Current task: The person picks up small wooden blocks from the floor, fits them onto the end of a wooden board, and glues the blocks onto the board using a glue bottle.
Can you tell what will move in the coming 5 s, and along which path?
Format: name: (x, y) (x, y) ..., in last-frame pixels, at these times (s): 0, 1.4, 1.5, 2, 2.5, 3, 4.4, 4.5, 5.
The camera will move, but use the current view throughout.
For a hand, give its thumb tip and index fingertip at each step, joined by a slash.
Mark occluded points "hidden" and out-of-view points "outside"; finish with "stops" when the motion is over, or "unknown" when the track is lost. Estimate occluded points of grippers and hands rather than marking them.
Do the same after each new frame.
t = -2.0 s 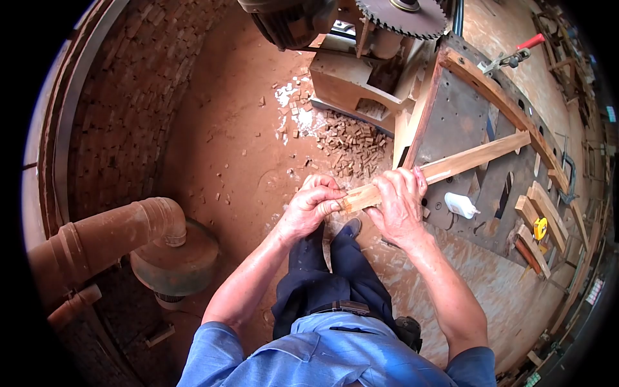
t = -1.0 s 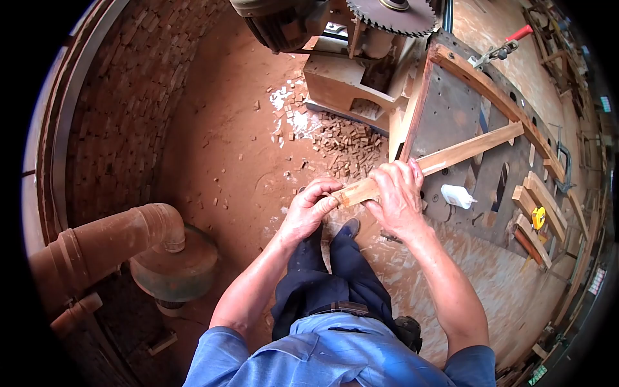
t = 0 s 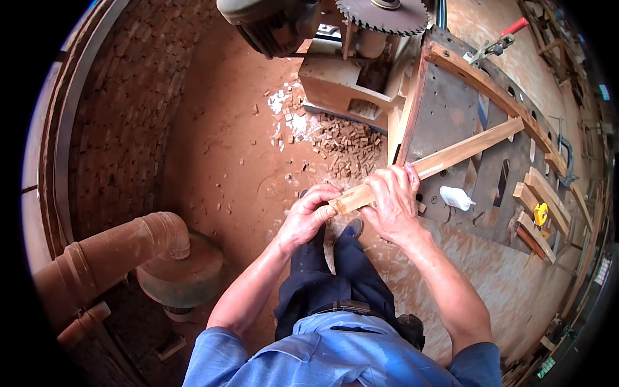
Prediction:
long wooden board: (433, 163) (463, 140) (481, 93) (450, 145) (458, 144) (460, 153) (430, 165) stops
left hand: (335, 211)/(339, 199) (320, 296)/(307, 256) (351, 317)/(324, 256) (317, 189)/(325, 130) (385, 192)/(375, 170) (410, 209)/(416, 185) (288, 280)/(292, 268) (277, 282)/(283, 272) (229, 282)/(233, 282)
right hand: (365, 209)/(368, 180) (424, 206)/(426, 173) (446, 210)/(455, 168) (501, 168)/(492, 146) (477, 209)/(491, 187) (449, 205)/(464, 191) (364, 294)/(363, 283) (355, 298)/(354, 288) (311, 306)/(309, 306)

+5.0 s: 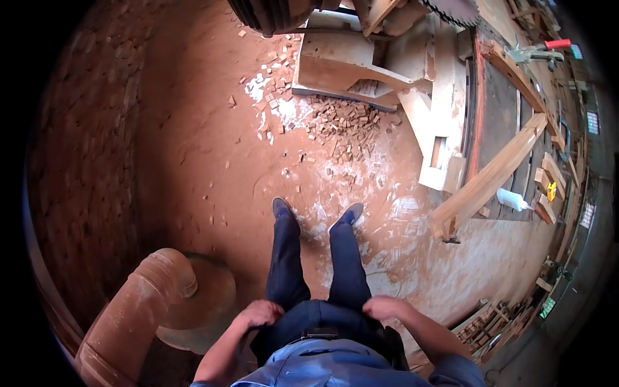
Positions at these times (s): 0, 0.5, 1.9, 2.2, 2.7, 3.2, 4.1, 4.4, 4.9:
small wooden block: hidden hidden (337, 138) (314, 206) (335, 250) (406, 288) (461, 270) (449, 266) (446, 266)
left hand: (276, 321)/(279, 318) (290, 272)/(289, 264) (287, 228)/(283, 220) (295, 230)/(292, 220) (328, 275)/(325, 240) (411, 304)/(410, 280) (461, 277)/(446, 275) (443, 270)/(441, 274) (438, 266)/(440, 273)
right hand: (370, 316)/(366, 316) (336, 232)/(336, 230) (332, 140)/(335, 139) (311, 207)/(312, 199) (343, 245)/(337, 237) (413, 276)/(401, 275) (468, 261)/(459, 273) (455, 255)/(446, 265) (450, 253)/(441, 259)

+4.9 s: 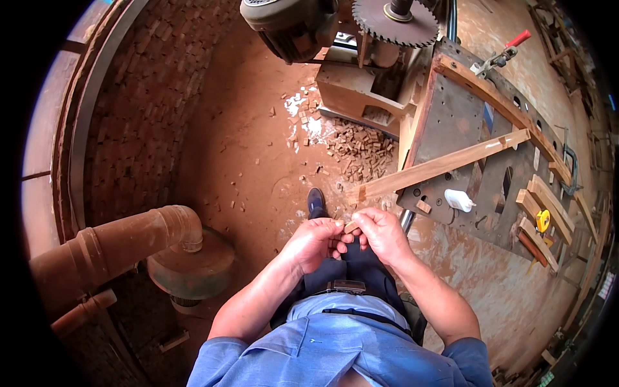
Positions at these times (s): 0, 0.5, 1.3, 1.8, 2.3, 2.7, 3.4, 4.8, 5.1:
small wooden block: (351, 227) (351, 225) (350, 225) (351, 220) (347, 213) (349, 200) stops
left hand: (340, 221)/(343, 230) (344, 224)/(346, 228) (351, 236)/(344, 217) (352, 231)/(344, 211) (345, 223)/(340, 206) (346, 210)/(341, 191) (351, 209)/(347, 190) stops
right hand: (354, 214)/(349, 222) (357, 226)/(358, 221) (354, 230)/(354, 228) (356, 226)/(354, 224) (361, 217)/(357, 218) (360, 206)/(354, 214) (376, 213)/(378, 206) unknown

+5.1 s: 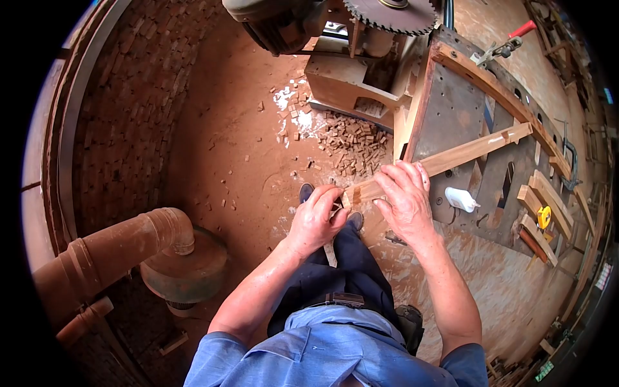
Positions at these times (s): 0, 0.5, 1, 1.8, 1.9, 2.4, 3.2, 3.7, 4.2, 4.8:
white plastic glue bottle: (461, 199) (461, 199) (461, 199) (461, 199) (461, 199) (461, 199) (461, 199) (461, 199) (460, 199) (405, 193)

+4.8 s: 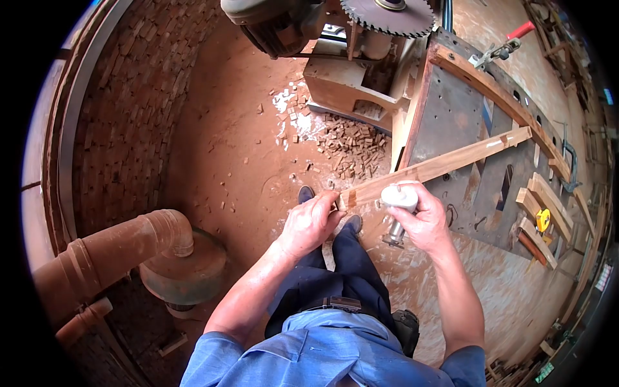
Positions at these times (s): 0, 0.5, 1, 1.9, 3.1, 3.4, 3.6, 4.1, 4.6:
white plastic glue bottle: (400, 197) (405, 196) (399, 206) (381, 216) (378, 211) (379, 212) (380, 220) (433, 209) (454, 197)
right hand: (389, 211)/(394, 192) (393, 207)/(397, 187) (391, 217)/(400, 197) (380, 225)/(386, 214) (379, 218)/(386, 207) (380, 218)/(385, 208) (380, 227)/(386, 215) (426, 221)/(429, 203) (444, 202)/(456, 193)

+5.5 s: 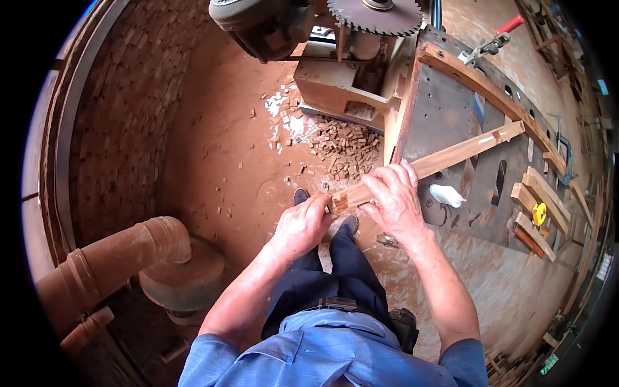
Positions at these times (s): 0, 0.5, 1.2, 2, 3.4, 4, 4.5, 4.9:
long wooden board: (434, 163) (433, 162) (435, 160) (470, 149) (444, 160) (436, 163) stops
left hand: (327, 217)/(327, 198) (329, 218)/(326, 201) (327, 218)/(324, 194) (334, 214)/(366, 194) (336, 218)/(363, 185) (326, 226)/(324, 210) (331, 226)/(333, 206) (332, 225)/(333, 205)

